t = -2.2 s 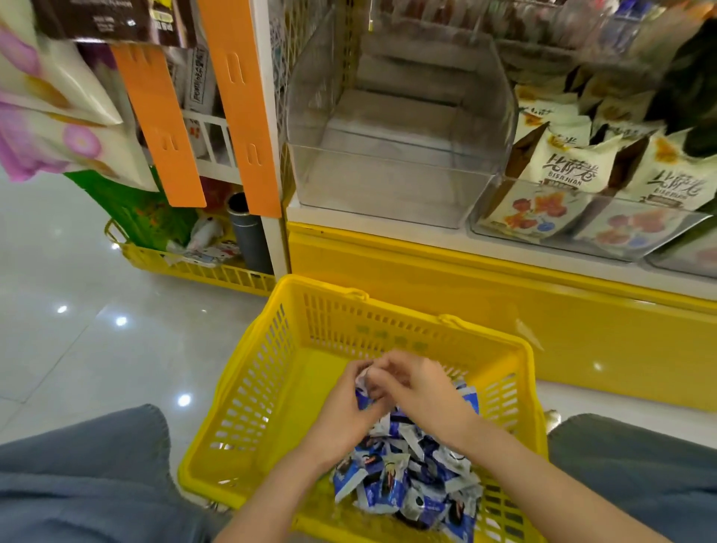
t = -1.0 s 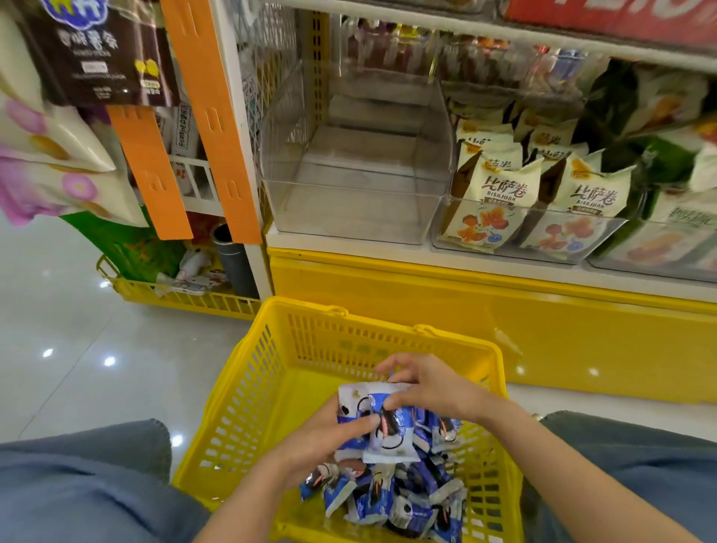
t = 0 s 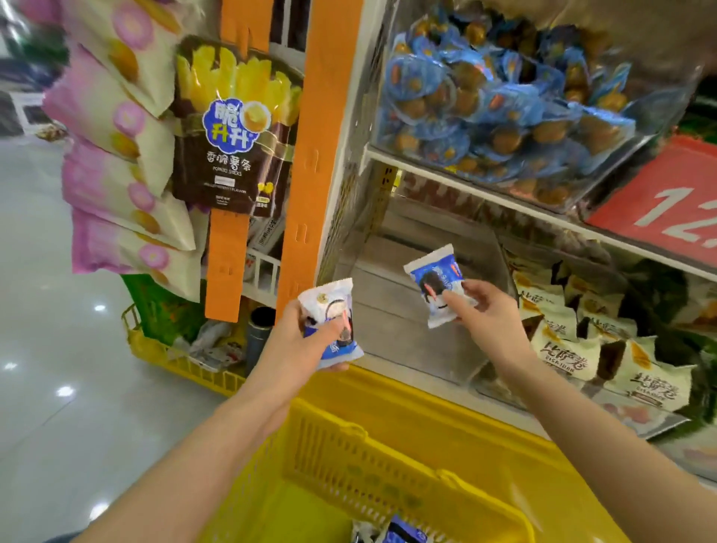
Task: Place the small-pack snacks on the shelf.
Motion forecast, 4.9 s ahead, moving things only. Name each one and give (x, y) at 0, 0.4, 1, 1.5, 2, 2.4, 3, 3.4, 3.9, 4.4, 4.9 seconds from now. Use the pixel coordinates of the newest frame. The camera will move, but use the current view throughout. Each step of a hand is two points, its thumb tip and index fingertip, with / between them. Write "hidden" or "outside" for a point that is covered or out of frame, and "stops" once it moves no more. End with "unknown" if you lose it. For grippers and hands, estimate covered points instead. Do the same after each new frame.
blue and white cookie packet: (437, 286) (394, 258) (377, 248) stops
blue and white cookie packet: (332, 322) (331, 280) (314, 270) (347, 291) (404, 305) (430, 339) (435, 270) stops
left hand: (341, 312)/(328, 289) (333, 272)/(327, 255) (315, 263)/(312, 245) (354, 301)/(352, 271) (391, 312)/(388, 294) (427, 333)/(423, 302) (390, 301)/(381, 316) (378, 296)/(373, 309) (379, 296)/(377, 310) (384, 323)/(389, 302) (368, 494)/(373, 472)
right hand: (443, 289)/(450, 282) (398, 260)/(404, 250) (380, 249)/(385, 232) (371, 251)/(357, 263) (409, 315)/(401, 302) (422, 343)/(420, 323) (428, 264)/(430, 258) (429, 268)/(431, 260) (429, 261)/(433, 248) (428, 345)/(420, 317) (430, 529)/(423, 506)

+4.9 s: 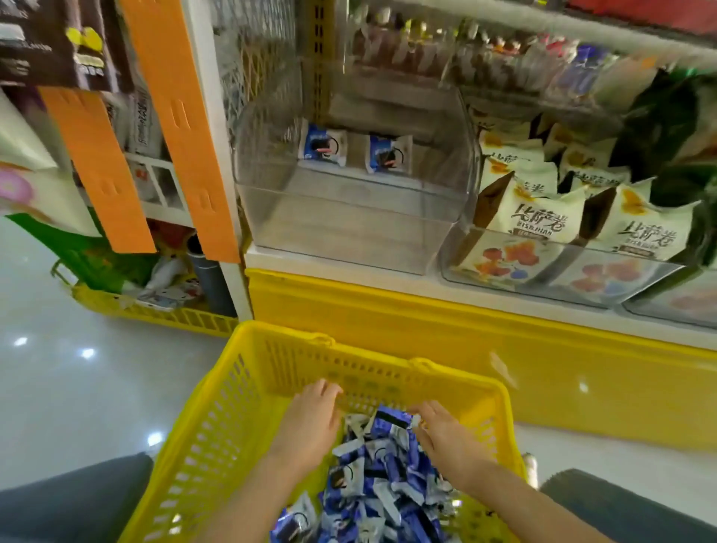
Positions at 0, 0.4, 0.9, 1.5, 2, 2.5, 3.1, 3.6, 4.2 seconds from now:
blue and white cookie packet: hidden hidden hidden hidden (390, 475) (393, 429) (347, 367) (411, 215) (338, 148)
blue and white cookie packet: hidden hidden (367, 455) (385, 415) (336, 428) (312, 452) (303, 408) (293, 283) (223, 182)
left hand: (343, 399)/(348, 378) (346, 456)/(337, 431) (359, 470)/(353, 462) (387, 402)/(397, 404) (335, 411)/(334, 408) (325, 432)/(306, 432) (318, 373)/(313, 362) (319, 271)/(298, 250) (248, 172)/(233, 164)
right hand: (411, 417)/(404, 398) (390, 434)/(389, 403) (379, 430)/(393, 407) (394, 401)/(379, 406) (379, 478)/(388, 450) (384, 421)/(386, 429) (359, 367)/(344, 369) (414, 213)/(388, 216) (329, 152)/(347, 143)

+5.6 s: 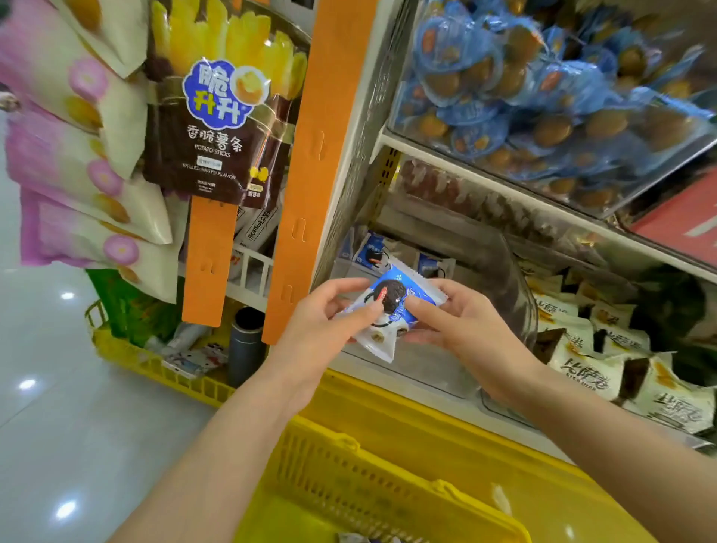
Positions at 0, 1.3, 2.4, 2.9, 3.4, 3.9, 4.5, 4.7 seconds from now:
blue and white cookie packet: (392, 307) (417, 258) stops
blue and white cookie packet: hidden hidden hidden hidden hidden outside outside (433, 523)
blue and white cookie packet: hidden hidden hidden hidden hidden outside outside (395, 535)
left hand: (382, 304)/(378, 279) (393, 303)/(385, 319) (389, 317)/(390, 307) (394, 493)/(397, 479) outside outside outside/(345, 542) (410, 529)/(396, 515)
right hand: (403, 298)/(399, 289) (419, 254)/(421, 261) (436, 330)/(432, 295) (441, 538)/(430, 505) outside outside (419, 521)/(423, 530) (432, 508)/(432, 506)

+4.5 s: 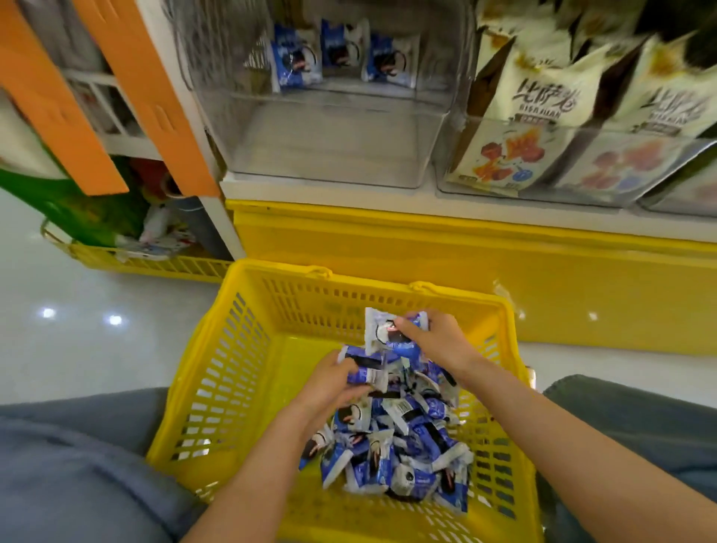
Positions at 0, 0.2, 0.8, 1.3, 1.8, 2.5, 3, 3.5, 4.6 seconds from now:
blue and white cookie packet: (394, 334) (396, 308) (347, 273) (294, 200) (304, 20) (307, 63) (289, 57) (291, 67) (291, 67)
blue and white cookie packet: (364, 368) (363, 326) (302, 229) (237, 172) (247, 155) (225, 140) (240, 142) (298, 153) (309, 146)
left hand: (359, 365)/(342, 349) (370, 318)/(367, 315) (322, 237)/(320, 220) (250, 190)/(234, 152) (223, 137)/(217, 107) (190, 116)/(183, 97) (212, 129)/(208, 104) (256, 153)/(268, 116) (281, 155)/(271, 110)
right hand: (392, 315)/(399, 322) (393, 299)/(400, 300) (326, 283)/(335, 257) (268, 172)/(277, 178) (291, 3)/(302, 21) (291, 65)/(312, 57) (271, 37)/(297, 37) (208, 65)/(241, 60) (271, 117)/(291, 65)

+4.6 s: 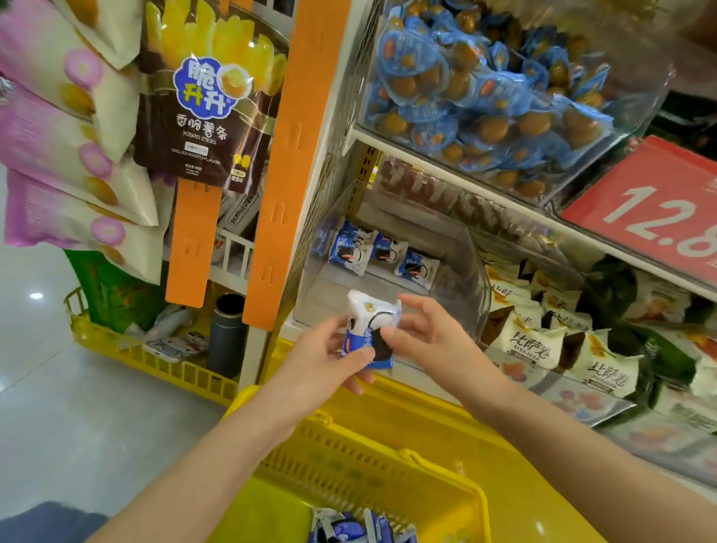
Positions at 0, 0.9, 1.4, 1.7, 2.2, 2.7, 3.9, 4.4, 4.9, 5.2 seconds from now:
blue and white cookie packet: (371, 329) (400, 260) (388, 262) (386, 264) (385, 256) stops
blue and white cookie packet: hidden hidden hidden hidden hidden hidden outside (405, 500) (409, 469) (412, 299)
blue and white cookie packet: hidden hidden hidden hidden hidden hidden outside (374, 513) (376, 424) (327, 325)
left hand: (371, 345)/(370, 314) (357, 287)/(360, 288) (350, 288)/(354, 295) (351, 289)/(352, 298) (352, 289)/(355, 292) (372, 440)/(372, 432) outside (401, 509)/(367, 481) (395, 456)/(392, 409) (347, 336)/(335, 308)
right hand: (377, 324)/(388, 290) (397, 260)/(401, 247) (388, 258)/(390, 250) (382, 252)/(381, 249) (382, 262)/(383, 248) (410, 465)/(408, 446) outside (414, 485)/(396, 505) (404, 481)/(406, 452) (411, 297)/(416, 282)

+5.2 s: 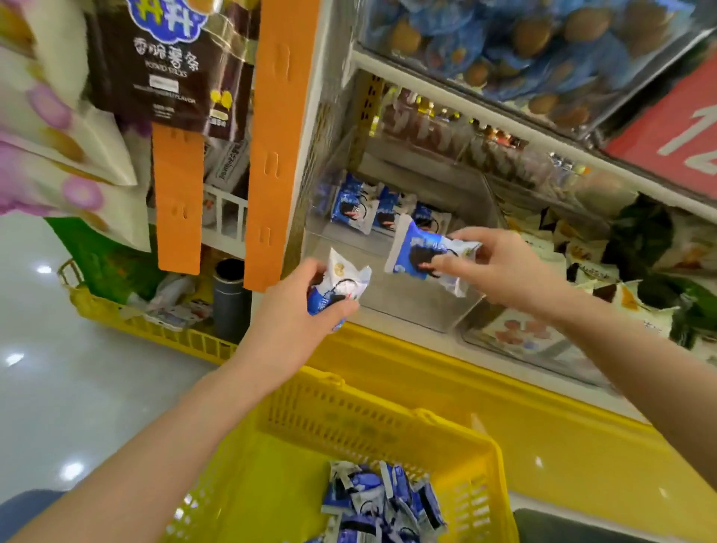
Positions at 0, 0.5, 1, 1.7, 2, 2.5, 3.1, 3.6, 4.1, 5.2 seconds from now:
blue and white cookie packet: (429, 255) (360, 212) (354, 214) (354, 217) (354, 217) (354, 217) (354, 217) (354, 217) (354, 217) hidden
blue and white cookie packet: (337, 288) (267, 224) (280, 232) (371, 302) (403, 330) (423, 224) (393, 218) (392, 226) (392, 226) hidden
left hand: (360, 299)/(345, 268) (286, 221)/(269, 200) (293, 229)/(277, 205) (366, 295)/(353, 285) (404, 329)/(400, 303) (373, 246)/(371, 245) (367, 242)/(364, 258) (366, 248)/(369, 247) (380, 398)/(386, 381) (368, 517)/(357, 481)
right hand: (430, 254)/(433, 237) (351, 215)/(362, 206) (349, 209)/(361, 191) (388, 307)/(392, 291) (399, 342)/(397, 314) (417, 224)/(428, 211) (391, 222)/(394, 206) (404, 229)/(402, 222) (436, 415)/(430, 397) (405, 484)/(406, 484)

